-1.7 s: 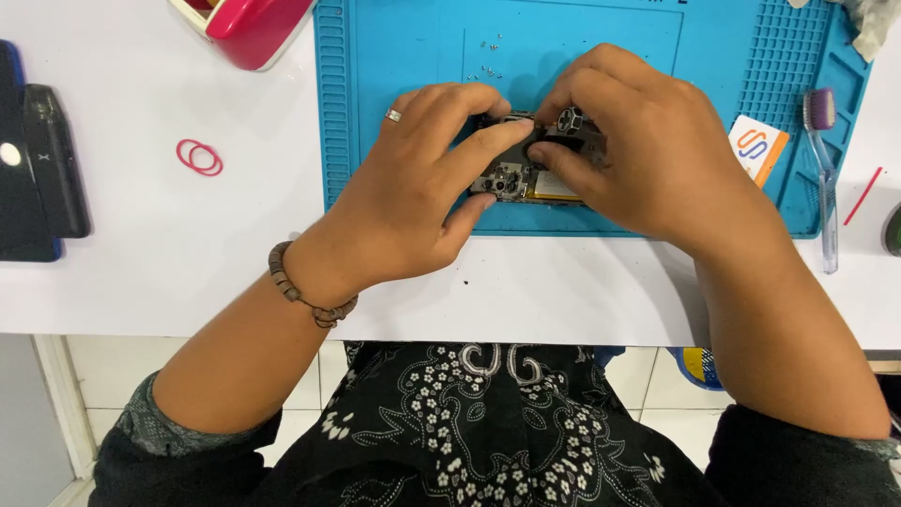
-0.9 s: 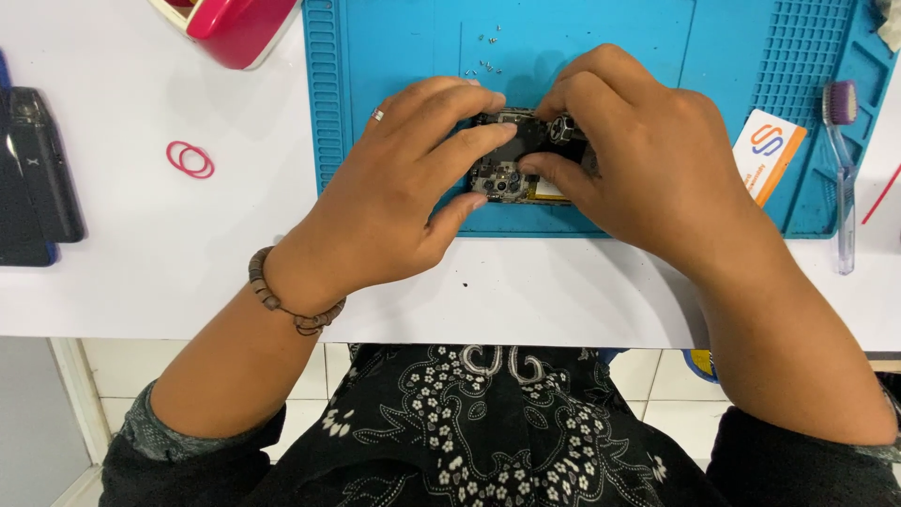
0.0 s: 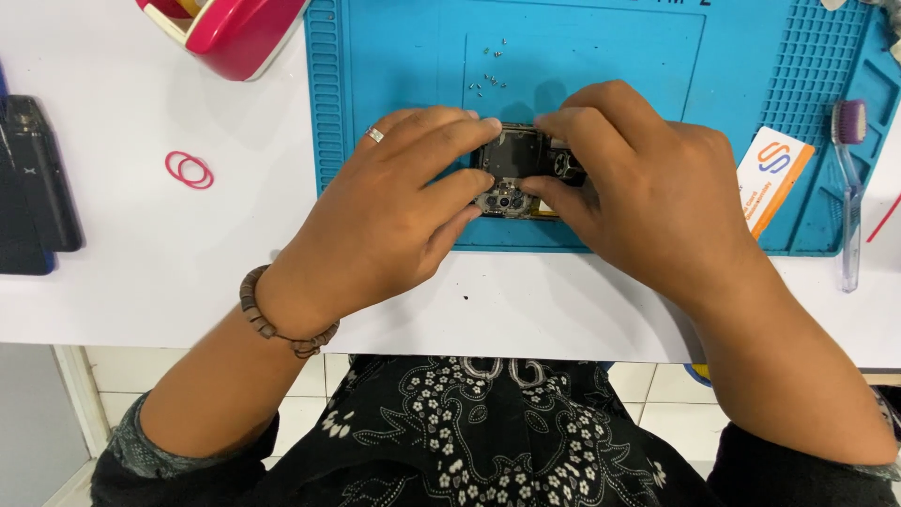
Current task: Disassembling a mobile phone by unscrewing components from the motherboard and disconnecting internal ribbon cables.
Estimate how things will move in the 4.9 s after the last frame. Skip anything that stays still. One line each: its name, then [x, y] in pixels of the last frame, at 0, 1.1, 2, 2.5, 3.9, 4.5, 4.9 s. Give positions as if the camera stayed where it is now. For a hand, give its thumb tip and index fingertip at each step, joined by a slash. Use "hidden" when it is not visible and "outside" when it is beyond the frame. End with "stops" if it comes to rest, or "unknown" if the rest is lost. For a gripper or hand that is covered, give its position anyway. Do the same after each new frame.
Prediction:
silver precision screwdriver: [565, 165] [560, 193] [673, 157] [875, 126] [689, 161] [679, 165] [620, 174]
left hand: [481, 200]/[479, 193] [439, 225]/[473, 208] [466, 106]/[463, 88] [460, 74]/[452, 95] [488, 101]/[481, 52] [493, 108]/[482, 56] [525, 192]/[584, 132]
right hand: [526, 173]/[551, 124] [532, 177]/[539, 146] [689, 153]/[647, 81] outside [641, 171]/[821, 181] [629, 163]/[785, 190] [588, 179]/[653, 171]

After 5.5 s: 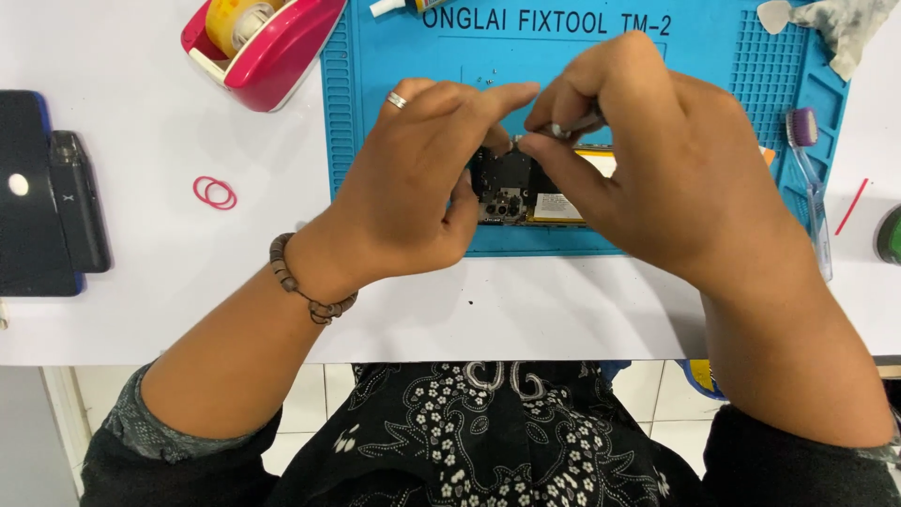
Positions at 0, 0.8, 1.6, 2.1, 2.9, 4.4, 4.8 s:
silver precision screwdriver: [577, 125] [526, 131] [513, 129] [516, 132] [507, 133] [782, 85] [752, 152]
left hand: [455, 177]/[528, 98] [476, 176]/[503, 80] [479, 175]/[485, 64] [476, 178]/[483, 65] [477, 175]/[483, 63] [474, 68]/[473, 70] [531, 148]/[515, 65]
right hand: [536, 140]/[580, 106] [490, 129]/[540, 120] [483, 139]/[515, 105] [480, 98]/[528, 118] [501, 131]/[510, 105] [759, 47]/[867, 27] [737, 141]/[857, 116]

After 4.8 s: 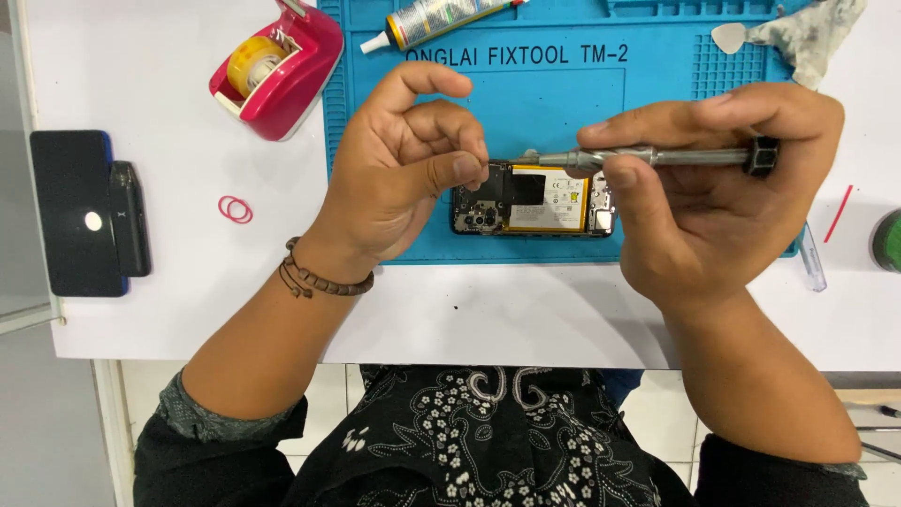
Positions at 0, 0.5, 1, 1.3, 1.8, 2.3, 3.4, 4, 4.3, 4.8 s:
silver precision screwdriver: [641, 158] [601, 182] [559, 183] [548, 184] [524, 200] [515, 201] [527, 202] [619, 153] [618, 160] [574, 163]
left hand: [478, 162]/[463, 94] [468, 146]/[448, 100] [473, 213]/[526, 155] [467, 217]/[527, 149] [462, 202]/[512, 131] [444, 141]/[443, 139] [448, 130]/[441, 150] [479, 157]/[477, 97] [475, 160]/[474, 119] [492, 173]/[499, 114]
right hand: [628, 149]/[716, 124] [573, 190]/[638, 215] [538, 192]/[570, 161] [531, 191]/[554, 167] [479, 219]/[545, 187] [529, 197]/[529, 202] [506, 191]/[525, 192] [603, 148]/[687, 131] [602, 158]/[685, 138] [539, 163]/[578, 170]

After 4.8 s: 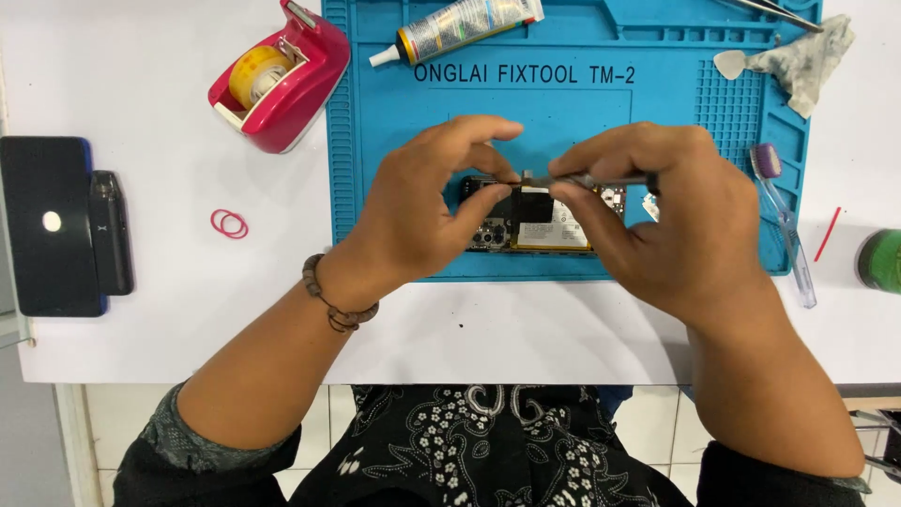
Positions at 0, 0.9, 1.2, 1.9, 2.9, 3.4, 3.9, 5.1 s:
silver precision screwdriver: [591, 182] [558, 169] [551, 173] [551, 169] [556, 169] [615, 144] [592, 159] [524, 169]
left hand: [506, 189]/[516, 131] [498, 205]/[525, 136] [479, 182]/[506, 127] [452, 146]/[446, 156] [471, 152]/[471, 123] [472, 145]/[467, 110] [474, 148]/[463, 121] [452, 151]/[471, 111]
right hand: [555, 181]/[596, 189] [515, 172]/[568, 154] [514, 160]/[561, 154] [508, 153]/[554, 153] [512, 159]/[558, 147] [583, 136]/[668, 124] [562, 168]/[633, 166] [529, 166]/[527, 155]

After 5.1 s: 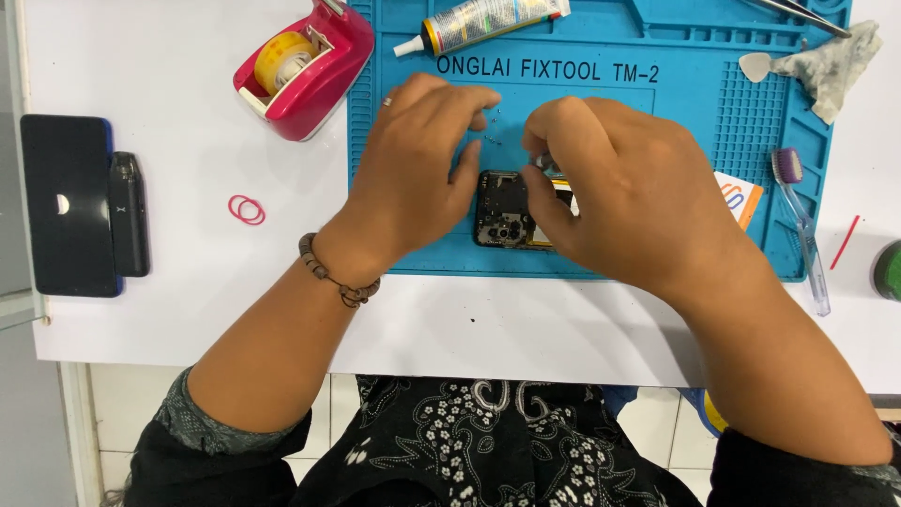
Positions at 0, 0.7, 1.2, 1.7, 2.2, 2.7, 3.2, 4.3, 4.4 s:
silver precision screwdriver: [546, 163] [550, 163] [543, 160] [652, 128] [637, 141] [546, 174] [523, 185] [518, 199] [512, 199]
left hand: [473, 143]/[494, 103] [476, 124]/[476, 139] [470, 126]/[465, 139] [493, 134]/[481, 90] [489, 130]/[474, 93] [463, 198]/[522, 138] [455, 201]/[519, 150] [499, 130]/[485, 143] [491, 122]/[483, 143]
right hand: [550, 161]/[550, 149] [517, 143]/[550, 142] [534, 161]/[539, 142] [636, 113]/[724, 102] [611, 143]/[696, 136] [523, 183]/[553, 156] [495, 184]/[533, 174] [478, 205]/[525, 187] [518, 195]/[512, 185]

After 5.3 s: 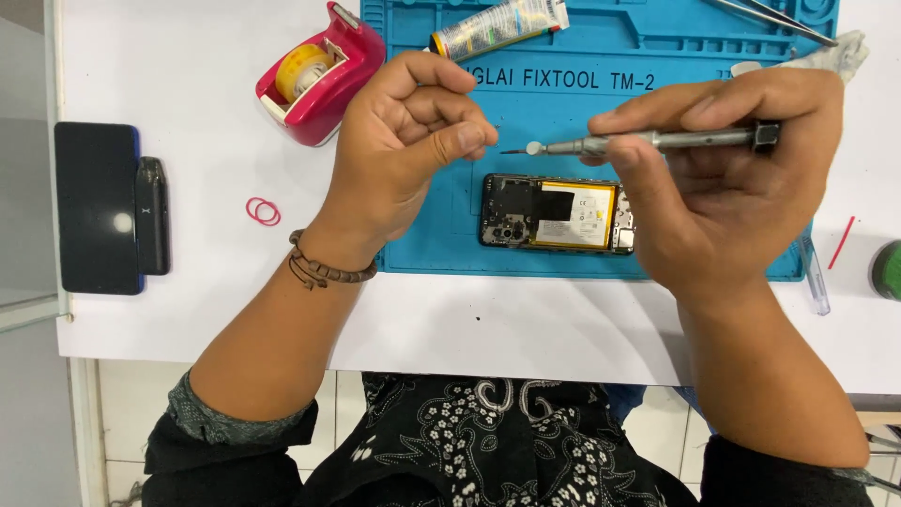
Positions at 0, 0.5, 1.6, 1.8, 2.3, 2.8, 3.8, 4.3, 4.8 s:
silver precision screwdriver: [645, 142] [623, 142] [526, 201] [513, 209] [517, 214] [507, 213] [574, 180] [640, 151] [631, 152]
left hand: [479, 128]/[468, 88] [485, 135]/[467, 102] [461, 214]/[527, 156] [461, 194]/[518, 139] [494, 145]/[489, 148] [470, 131]/[478, 154] [491, 141]/[488, 88] [492, 149]/[494, 100] [490, 145]/[492, 96]
right hand: [626, 123]/[712, 119] [598, 147]/[677, 136] [500, 209]/[529, 189] [473, 238]/[521, 191] [508, 200]/[529, 208] [486, 213]/[510, 198] [534, 175]/[558, 165] [627, 139]/[703, 133] [614, 148]/[698, 145]

